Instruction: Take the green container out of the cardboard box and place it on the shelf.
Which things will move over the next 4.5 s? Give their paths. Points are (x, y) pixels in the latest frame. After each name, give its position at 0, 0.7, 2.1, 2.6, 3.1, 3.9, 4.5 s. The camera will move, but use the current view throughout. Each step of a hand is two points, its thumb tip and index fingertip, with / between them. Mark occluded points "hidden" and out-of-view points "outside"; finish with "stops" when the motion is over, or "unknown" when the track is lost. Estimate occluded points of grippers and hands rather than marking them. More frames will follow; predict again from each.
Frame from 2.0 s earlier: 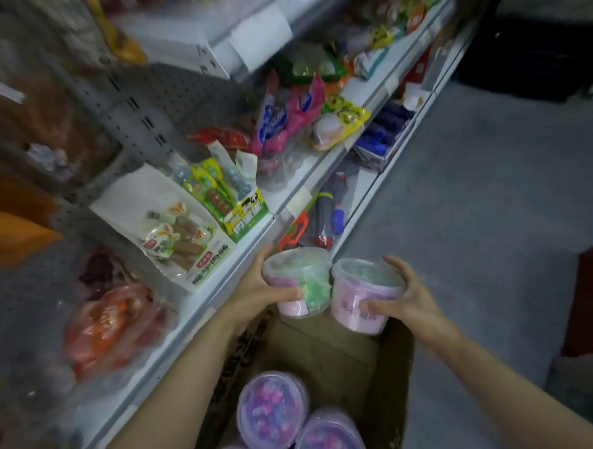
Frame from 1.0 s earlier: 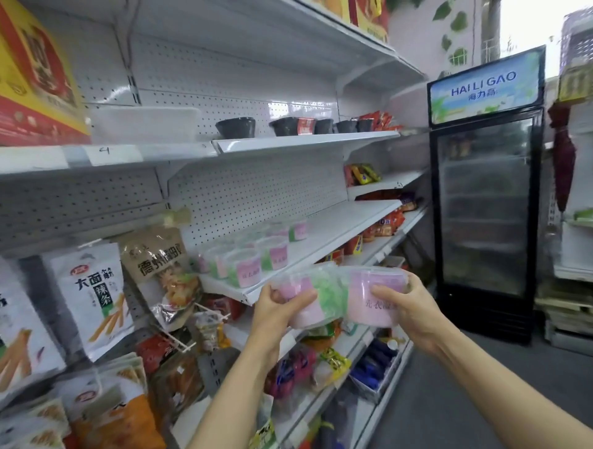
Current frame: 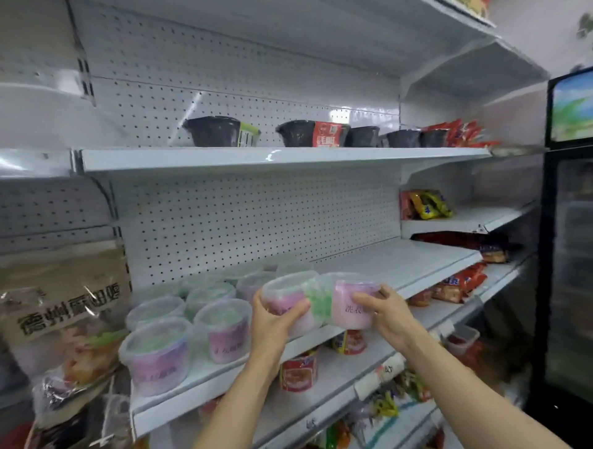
clear tub of green pods: (293, 302) (276, 310) (278, 309) stops
clear tub of green pods: (350, 300) (321, 294) stops
left hand: (307, 305)/(279, 288) (306, 310)/(261, 296) (300, 327)/(253, 297) (296, 325)/(250, 295) (294, 327)/(250, 294) (286, 313)/(265, 288) (291, 313)/(265, 279)
right hand: (352, 301)/(357, 291) (333, 298)/(322, 281) (332, 308)/(325, 278) (331, 308)/(325, 279) (331, 308)/(326, 280) (342, 298)/(336, 272) (339, 295)/(341, 263)

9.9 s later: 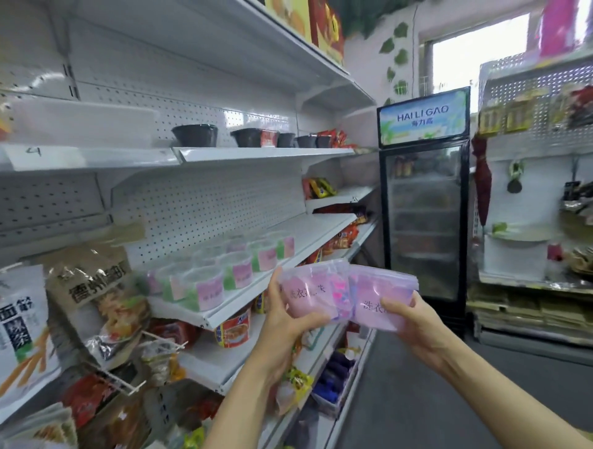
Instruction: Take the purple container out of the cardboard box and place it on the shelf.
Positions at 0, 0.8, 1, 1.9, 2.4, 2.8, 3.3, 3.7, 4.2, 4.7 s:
clear tub of purple pods: (316, 291) (348, 213) (335, 215) (284, 229) (274, 229) (274, 230) (263, 230) (256, 232) stops
clear tub of purple pods: (382, 297) (385, 214) (368, 213) (294, 228) (284, 231) (278, 233) (268, 233) (263, 233) stops
left hand: (336, 320)/(291, 263) (362, 225)/(344, 216) (348, 225)/(332, 218) (297, 231)/(278, 231) (281, 236)/(268, 231) (274, 227)/(271, 227) (259, 229)/(263, 229) (255, 230)/(255, 227) stops
right hand: (379, 307)/(369, 282) (390, 211)/(383, 210) (373, 211)/(366, 210) (303, 226)/(300, 221) (295, 231)/(289, 214) (289, 228)/(283, 221) (279, 226)/(273, 220) stops

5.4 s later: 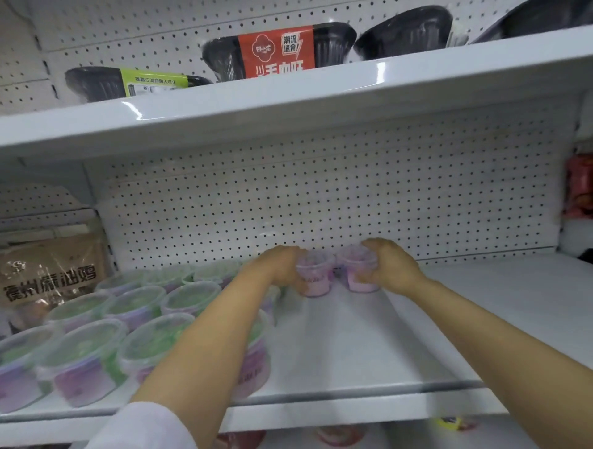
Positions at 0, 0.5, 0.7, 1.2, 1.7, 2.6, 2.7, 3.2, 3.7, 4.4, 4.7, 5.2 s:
left hand: (308, 290)/(307, 255) (287, 292)/(289, 226) (272, 295)/(282, 226) (232, 319)/(265, 230) outside/(150, 322) outside outside outside outside outside outside outside
right hand: (358, 277)/(365, 246) (349, 288)/(373, 229) (337, 290)/(370, 227) (292, 348)/(359, 254) outside outside outside outside outside outside outside outside

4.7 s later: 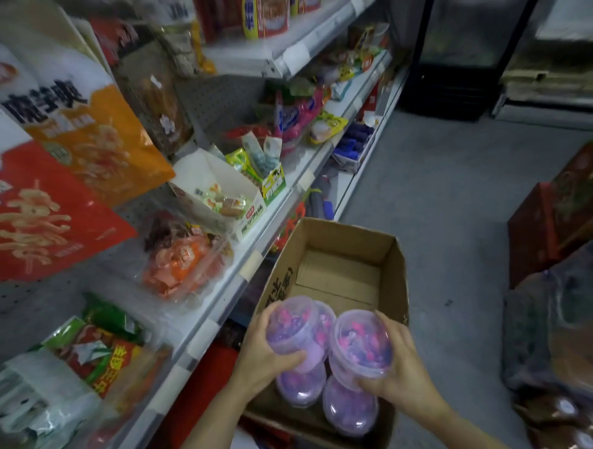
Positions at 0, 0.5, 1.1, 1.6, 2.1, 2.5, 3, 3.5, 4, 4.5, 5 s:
clear tub of purple pods: (296, 331) (317, 128) hidden hidden outside outside outside outside outside outside outside
clear tub of purple pods: (360, 347) (438, 157) hidden hidden outside outside outside outside outside outside outside
left hand: (304, 358)/(284, 303) (333, 151)/(270, 95) unknown
right hand: (349, 385)/(372, 312) (446, 174)/(485, 95) unknown

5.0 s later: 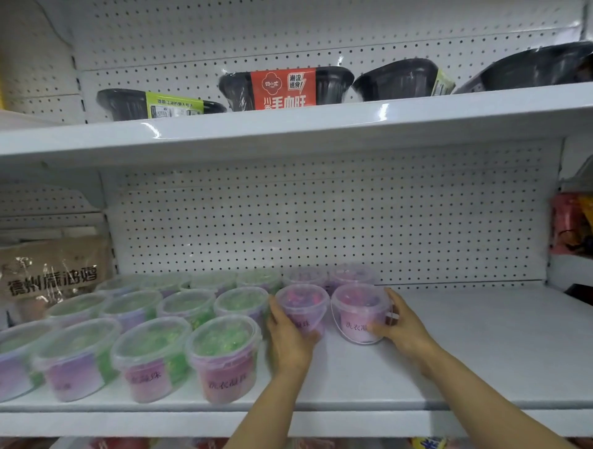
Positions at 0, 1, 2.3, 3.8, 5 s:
clear tub of purple pods: (303, 308) (303, 309) (300, 304) (98, 324) hidden
clear tub of purple pods: (360, 312) (360, 311) (357, 310) (107, 355) hidden
left hand: (321, 329)/(269, 293) (318, 333)/(270, 292) (326, 354)/(300, 295) outside/(118, 320) outside
right hand: (367, 328)/(380, 287) (366, 329)/(383, 283) (368, 335)/(375, 290) outside/(197, 431) outside

